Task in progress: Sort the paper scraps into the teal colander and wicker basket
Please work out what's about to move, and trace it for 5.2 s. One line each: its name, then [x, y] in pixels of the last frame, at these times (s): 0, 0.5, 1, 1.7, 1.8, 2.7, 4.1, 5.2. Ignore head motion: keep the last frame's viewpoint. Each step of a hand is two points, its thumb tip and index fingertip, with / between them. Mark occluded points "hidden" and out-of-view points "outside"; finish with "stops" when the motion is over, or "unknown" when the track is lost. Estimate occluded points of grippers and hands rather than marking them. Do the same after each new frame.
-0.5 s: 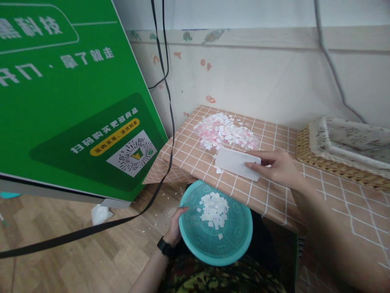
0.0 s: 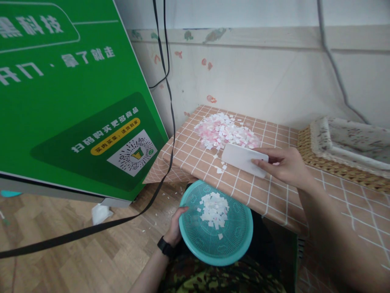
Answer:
teal plastic colander: [216, 223] [217, 223] [216, 223] [216, 223] [216, 223] [217, 224] [202, 217] [203, 217]
white plastic scraper card: [244, 160] [244, 160] [248, 159] [245, 159] [244, 158] [236, 156] [225, 177] [245, 161]
left hand: [188, 208]/[192, 209] [188, 207]/[192, 210] [188, 207]/[191, 210] [188, 208]/[192, 210] [188, 208]/[192, 210] [187, 208]/[190, 211] [174, 202]/[181, 198] [175, 201]/[180, 202]
right hand: [257, 160]/[251, 152] [256, 161]/[250, 152] [260, 159]/[254, 151] [256, 159]/[252, 152] [256, 159]/[251, 151] [246, 157]/[242, 149] [237, 186]/[226, 176] [262, 166]/[255, 156]

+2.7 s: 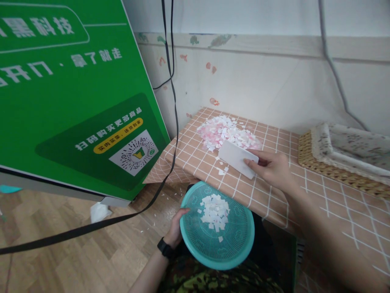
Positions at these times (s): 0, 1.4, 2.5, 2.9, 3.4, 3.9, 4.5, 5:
teal plastic colander: [218, 225] [204, 218] stops
white plastic scraper card: [238, 159] [227, 178] [248, 164] [239, 160] [253, 164] [250, 164] [250, 170] [224, 171]
left hand: [189, 209]/[191, 212] [176, 203]/[183, 198] [177, 202]/[181, 202] stops
right hand: [248, 160]/[245, 151] [239, 187]/[229, 178] [264, 169]/[258, 159] [254, 165]/[247, 158] [270, 170]/[265, 161] [266, 173]/[261, 164] [267, 181]/[262, 171] [242, 183]/[230, 174]

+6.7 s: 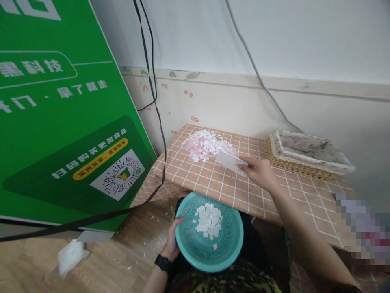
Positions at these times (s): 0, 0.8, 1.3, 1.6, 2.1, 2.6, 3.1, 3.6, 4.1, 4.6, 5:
white plastic scraper card: [232, 163] [233, 155] [235, 154] [234, 157] [233, 157] [230, 154] [234, 183] [233, 181] [235, 173] [231, 172] [232, 174]
right hand: [241, 164]/[237, 158] [241, 154]/[238, 149] [243, 154]/[240, 149] [242, 155]/[240, 150] [241, 156]/[239, 151] [242, 148]/[238, 144] [212, 168]/[210, 165] [212, 167]/[214, 165] [214, 157]/[214, 159] [217, 151]/[217, 153] [218, 155]/[218, 155]

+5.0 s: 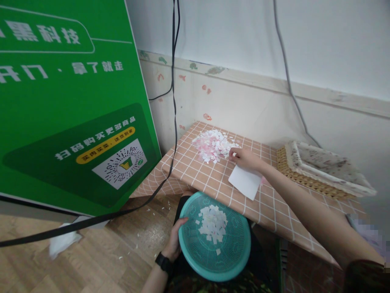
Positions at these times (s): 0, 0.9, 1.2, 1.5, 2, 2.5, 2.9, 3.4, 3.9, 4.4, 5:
teal plastic colander: [214, 237] [215, 236] [215, 236] [215, 236] [214, 236] [214, 236] [214, 235] [212, 233] [208, 229] stops
white plastic scraper card: [245, 181] [256, 184] [255, 187] [264, 194] [265, 197] [259, 193] [254, 189] [322, 252] [338, 268] [255, 163] [238, 165]
right hand: [232, 158]/[232, 158] [238, 165]/[234, 163] [239, 165]/[233, 164] [240, 174]/[234, 173] [240, 176]/[239, 180] [239, 167]/[236, 170] [239, 161]/[238, 164] [271, 215]/[270, 217] [300, 233]/[296, 231] [265, 159]/[264, 157] [250, 173]/[244, 169]

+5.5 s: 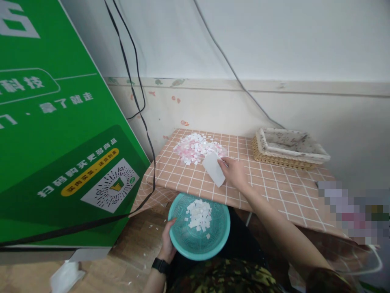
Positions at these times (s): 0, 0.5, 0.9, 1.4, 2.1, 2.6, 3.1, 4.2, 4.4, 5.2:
white plastic scraper card: [214, 169] [240, 163] [243, 156] [238, 154] [237, 162] [234, 161] [228, 167] [218, 151] [220, 151] [212, 157]
right hand: [219, 160]/[218, 161] [249, 154]/[248, 154] [250, 152]/[249, 150] [244, 157]/[242, 157] [239, 158]/[239, 153] [235, 158]/[233, 156] [231, 166]/[229, 162] [221, 150]/[219, 146] [223, 149]/[221, 145] [214, 156]/[212, 150]

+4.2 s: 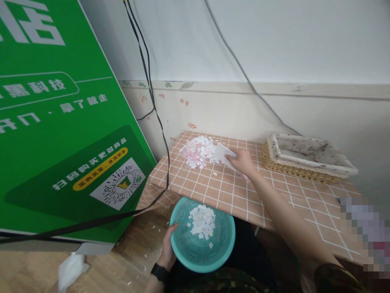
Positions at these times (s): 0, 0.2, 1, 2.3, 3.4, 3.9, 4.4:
white plastic scraper card: [225, 156] [228, 156] [219, 162] [212, 157] [222, 158] [226, 166] [217, 169]
right hand: [229, 155]/[227, 151] [230, 154]/[229, 150] [221, 161]/[219, 155] [214, 156]/[212, 154] [225, 156]/[223, 154] [229, 165]/[228, 160] [222, 171]/[220, 165]

